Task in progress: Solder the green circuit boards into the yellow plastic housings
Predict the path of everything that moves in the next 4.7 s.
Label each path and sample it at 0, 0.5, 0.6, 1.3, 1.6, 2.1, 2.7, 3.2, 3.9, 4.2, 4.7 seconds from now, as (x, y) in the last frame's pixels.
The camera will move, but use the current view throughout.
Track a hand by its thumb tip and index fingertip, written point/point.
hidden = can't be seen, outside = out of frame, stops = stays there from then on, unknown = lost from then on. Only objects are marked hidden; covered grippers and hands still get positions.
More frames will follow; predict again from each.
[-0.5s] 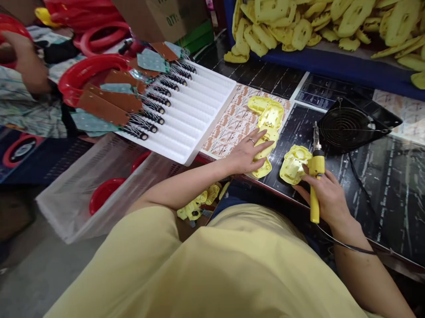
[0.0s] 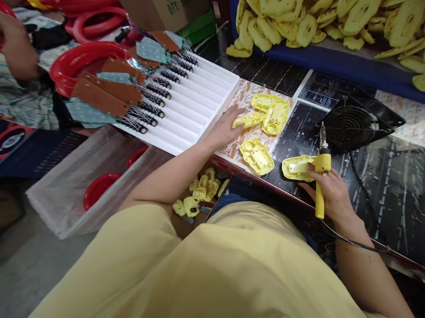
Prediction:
yellow soldering iron: (322, 174) (330, 187) (330, 188) (326, 189) (325, 189) (324, 190) (325, 191) (308, 187) (315, 183) (324, 181) (316, 182)
yellow plastic housing: (299, 168) (304, 180) (303, 180) (300, 181) (300, 180) (299, 181) (299, 180) (285, 179) (283, 174) stops
yellow plastic housing: (256, 156) (267, 159) (272, 159) (281, 150) stops
yellow plastic housing: (276, 116) (276, 116) (276, 116) (283, 117) (293, 114) (282, 127) stops
yellow plastic housing: (264, 102) (264, 102) (264, 102) (264, 102) (264, 102) (272, 104) (286, 108) stops
yellow plastic housing: (248, 120) (248, 125) (248, 125) (248, 125) (248, 125) (248, 125) (249, 124) (275, 94) stops
left hand: (244, 124)/(247, 110) (257, 162)/(269, 158) (259, 163)/(274, 165) (279, 128)/(285, 124) (284, 121)/(294, 108) (262, 106)/(269, 96) (251, 130)/(247, 109) (269, 103)/(268, 93) (268, 171)/(273, 158) (240, 129)/(250, 121) (148, 88)/(155, 91)
right hand: (301, 181)/(302, 173) (307, 192)/(309, 184) (307, 194)/(308, 186) (304, 192)/(305, 185) (304, 192)/(305, 185) (305, 191)/(304, 186) (304, 193)/(304, 185) (290, 190)/(290, 183) (296, 186)/(300, 170) (297, 180)/(307, 166) (296, 176)/(301, 167)

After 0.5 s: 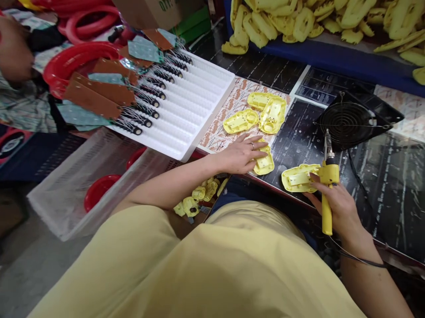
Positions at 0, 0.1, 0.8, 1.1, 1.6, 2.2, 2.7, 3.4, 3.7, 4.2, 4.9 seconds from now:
yellow soldering iron: (328, 185) (329, 187) (325, 187) (323, 188) (322, 188) (323, 189) (307, 185) (313, 182) (322, 180) (314, 181) (305, 183)
yellow plastic housing: (301, 178) (301, 179) (298, 180) (298, 179) (297, 179) (297, 179) (283, 178) (281, 173) (280, 170) stops
yellow plastic housing: (263, 158) (268, 159) (278, 149) stops
yellow plastic housing: (272, 115) (272, 115) (280, 115) (289, 111) (279, 125) stops
yellow plastic housing: (260, 101) (260, 101) (260, 101) (260, 101) (269, 102) (283, 105) stops
yellow plastic housing: (240, 121) (240, 121) (240, 121) (240, 121) (240, 121) (244, 123) (271, 91) stops
left hand: (254, 161)/(267, 157) (257, 162)/(272, 164) (276, 126)/(282, 122) (281, 118)/(291, 106) (259, 104)/(266, 94) (248, 129)/(244, 108) (266, 100)/(266, 90) (266, 170)/(271, 156) (237, 128)/(247, 120) (141, 88)/(150, 91) (199, 78)/(192, 90)
right hand: (305, 190)/(306, 183) (306, 192)/(306, 185) (302, 191)/(303, 184) (302, 191)/(303, 184) (303, 190)/(302, 185) (302, 191)/(302, 184) (289, 189)/(288, 182) (294, 185)/(298, 169) (295, 179)/(304, 165) (294, 175)/(298, 166) (288, 184)/(287, 173)

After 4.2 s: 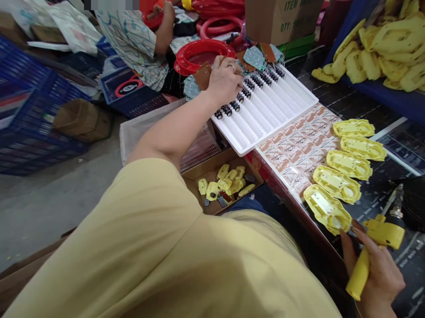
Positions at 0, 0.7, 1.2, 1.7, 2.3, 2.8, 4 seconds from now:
yellow soldering iron: (373, 245) (356, 239) (409, 291) (402, 295) (395, 299) (389, 303) hidden
green circuit board with wired speaker: hidden (284, 124) (307, 165) (300, 167) stops
left hand: (239, 86)/(242, 90) (302, 98)/(284, 103) (323, 195)/(320, 198) (316, 194)/(314, 196) stops
right hand: (342, 222)/(364, 220) (329, 227)/(338, 217) (365, 262)/(370, 262) unknown

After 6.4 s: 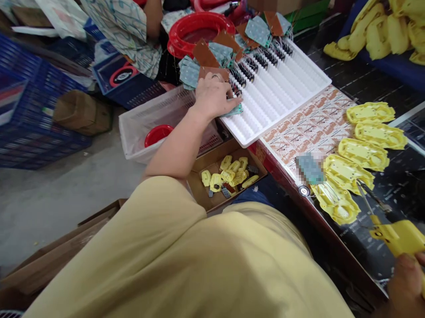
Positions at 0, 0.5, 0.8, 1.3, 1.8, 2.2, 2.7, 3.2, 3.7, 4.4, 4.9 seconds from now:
yellow soldering iron: hidden (422, 228) (369, 186) (399, 200) (396, 217) outside (399, 206) outside (411, 265) outside outside
yellow plastic housing: (348, 174) (348, 174) (343, 173) (375, 183) (375, 183) (375, 183) (358, 187) (349, 186) stops
green circuit board with wired speaker: (233, 108) (227, 110) (252, 122) (350, 171) (357, 195) (342, 156) (324, 145) (321, 146) stops

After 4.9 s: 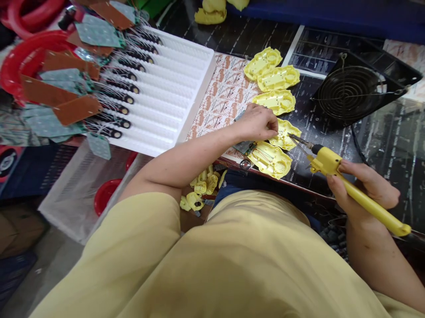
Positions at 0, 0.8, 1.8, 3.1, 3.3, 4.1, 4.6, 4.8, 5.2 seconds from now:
yellow soldering iron: (349, 185) hidden (322, 149) (296, 107) (298, 108) (345, 157) (341, 142) (338, 140) (339, 136)
yellow plastic housing: (275, 102) (275, 102) (275, 102) (273, 107) (275, 109) (282, 115) stops
green circuit board with wired speaker: (240, 116) (240, 116) (252, 132) stops
left hand: (272, 133)/(273, 134) (268, 134)/(272, 134) (226, 108)/(235, 108) unknown

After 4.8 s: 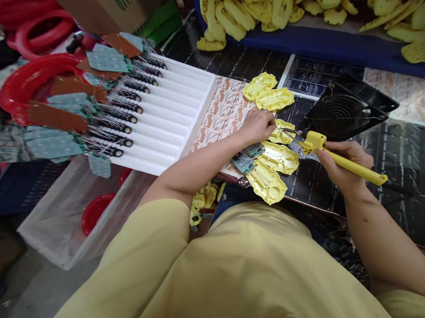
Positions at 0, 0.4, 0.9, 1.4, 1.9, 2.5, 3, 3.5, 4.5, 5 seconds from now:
yellow soldering iron: (333, 156) (334, 153) (345, 160) (329, 168) (327, 168) (351, 175) (353, 173) (351, 176) (346, 174) hidden
yellow plastic housing: (266, 181) (266, 181) (266, 181) (266, 181) (266, 181) (266, 181) (266, 181) (239, 210) hidden hidden
yellow plastic housing: (278, 157) (278, 157) (278, 157) (278, 157) (278, 157) (278, 157) (278, 157) (241, 177) hidden hidden
yellow plastic housing: (279, 132) (279, 132) (279, 132) (279, 132) (279, 132) (279, 132) (276, 129) (221, 153) hidden hidden
yellow plastic housing: (275, 99) (275, 99) (275, 99) (275, 99) (275, 99) (275, 99) (275, 99) (275, 99) (279, 130) (283, 162)
yellow plastic housing: (260, 86) (260, 86) (260, 86) (260, 86) (260, 86) (260, 86) (260, 86) (260, 86) (267, 108) (270, 139)
green circuit board with wired speaker: (243, 163) (243, 163) (243, 163) (243, 163) (243, 163) (243, 163) (243, 163) (218, 188) hidden hidden
green circuit board with wired speaker: (254, 150) (254, 150) (254, 150) (254, 150) (254, 150) (254, 150) (254, 149) (212, 177) hidden hidden
left hand: (268, 127)/(273, 128) (269, 127)/(273, 128) (268, 127)/(273, 128) (267, 132)/(272, 133) (267, 132)/(271, 133) (268, 132)/(272, 134) (253, 160)/(263, 133) (206, 185)/(217, 164) (274, 133)/(273, 115) (146, 135)/(137, 122)
right hand: (315, 150)/(322, 146) (313, 149)/(320, 147) (320, 155)/(335, 137) (308, 160)/(318, 158) (309, 161)/(318, 161) (327, 165)/(346, 151) (337, 162)/(346, 156) (335, 166)/(346, 159) (321, 174)/(340, 165) unknown

